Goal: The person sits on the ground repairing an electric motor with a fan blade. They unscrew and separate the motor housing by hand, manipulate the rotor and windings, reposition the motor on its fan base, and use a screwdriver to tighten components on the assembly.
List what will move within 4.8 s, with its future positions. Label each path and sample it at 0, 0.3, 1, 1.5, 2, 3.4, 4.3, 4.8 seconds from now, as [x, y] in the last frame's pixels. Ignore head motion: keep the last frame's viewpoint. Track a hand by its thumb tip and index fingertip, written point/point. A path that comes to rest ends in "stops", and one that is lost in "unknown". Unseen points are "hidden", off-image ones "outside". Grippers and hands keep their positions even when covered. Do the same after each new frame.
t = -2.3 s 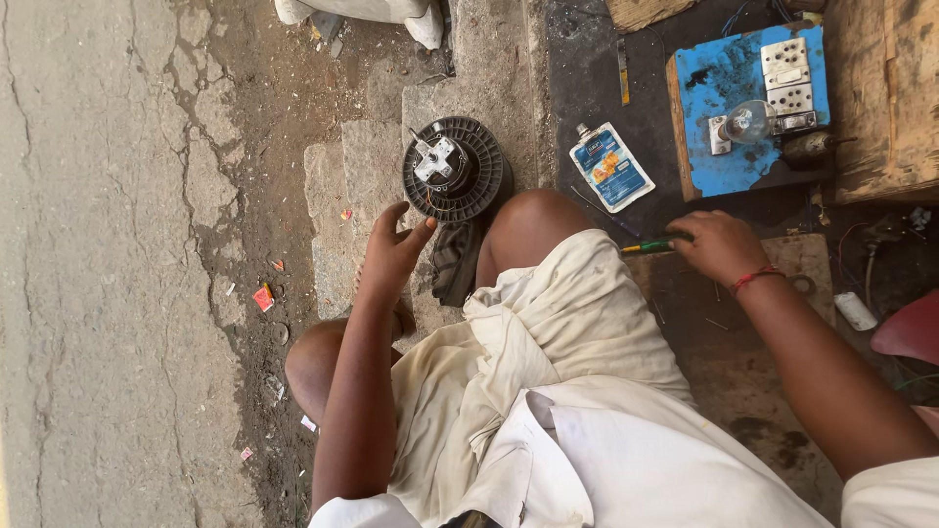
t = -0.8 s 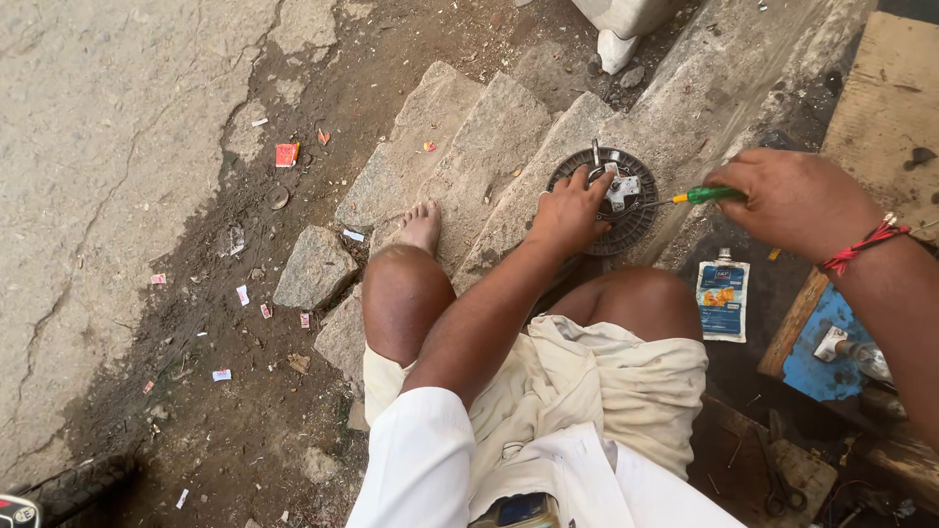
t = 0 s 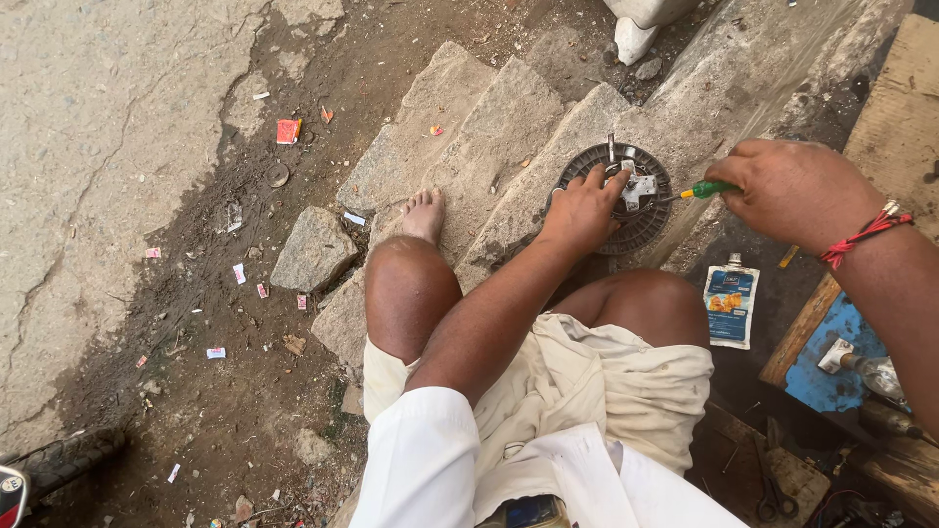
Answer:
green and yellow screwdriver: [698, 191] [691, 190] [680, 188] [682, 187] [685, 185] [677, 192] [680, 185] [679, 183]
left hand: [613, 228]/[626, 168] [613, 228]/[625, 168] [605, 219]/[624, 169] [602, 211]/[622, 170] [610, 219]/[622, 170] [623, 220]/[621, 173] stops
right hand: [728, 195]/[716, 178] [722, 191]/[705, 179] [696, 188]/[695, 174] [702, 184]/[700, 167] [706, 178]/[704, 161] [691, 193]/[707, 176] [697, 184]/[709, 170] [694, 182]/[701, 168]

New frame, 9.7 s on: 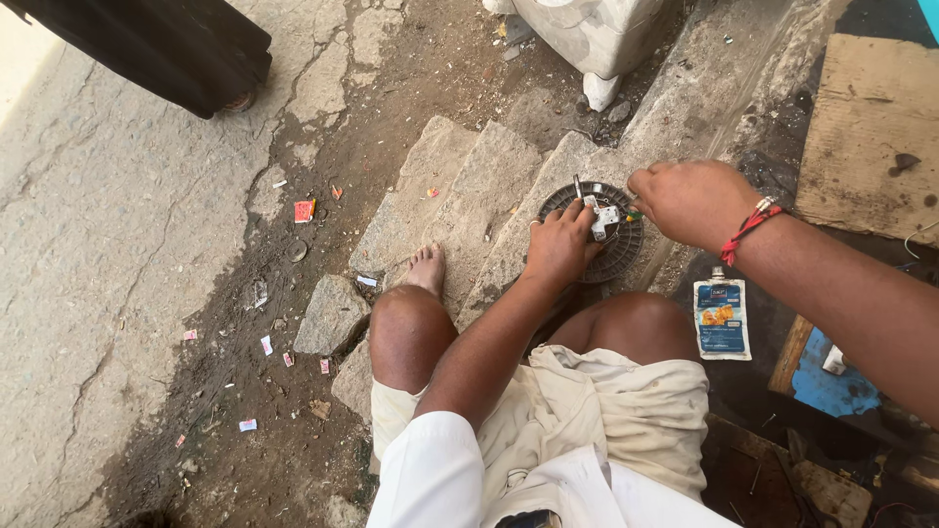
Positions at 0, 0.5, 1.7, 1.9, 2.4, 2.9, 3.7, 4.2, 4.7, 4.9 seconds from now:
right hand: [640, 204]/[649, 191] [640, 208]/[665, 197] [640, 215]/[648, 199] [634, 214]/[660, 197] [626, 207]/[649, 197] [641, 217]/[640, 200] [610, 225]/[623, 211] [622, 224]/[631, 211] [624, 225]/[639, 212] [620, 219]/[644, 200]

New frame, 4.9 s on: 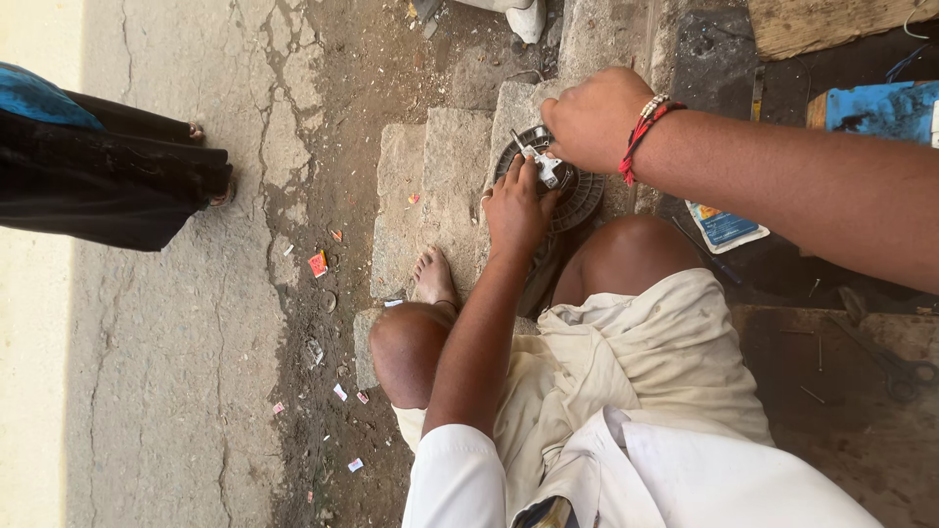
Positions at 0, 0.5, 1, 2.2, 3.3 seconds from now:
right hand: [556, 153]/[573, 122] [558, 154]/[573, 141] stops

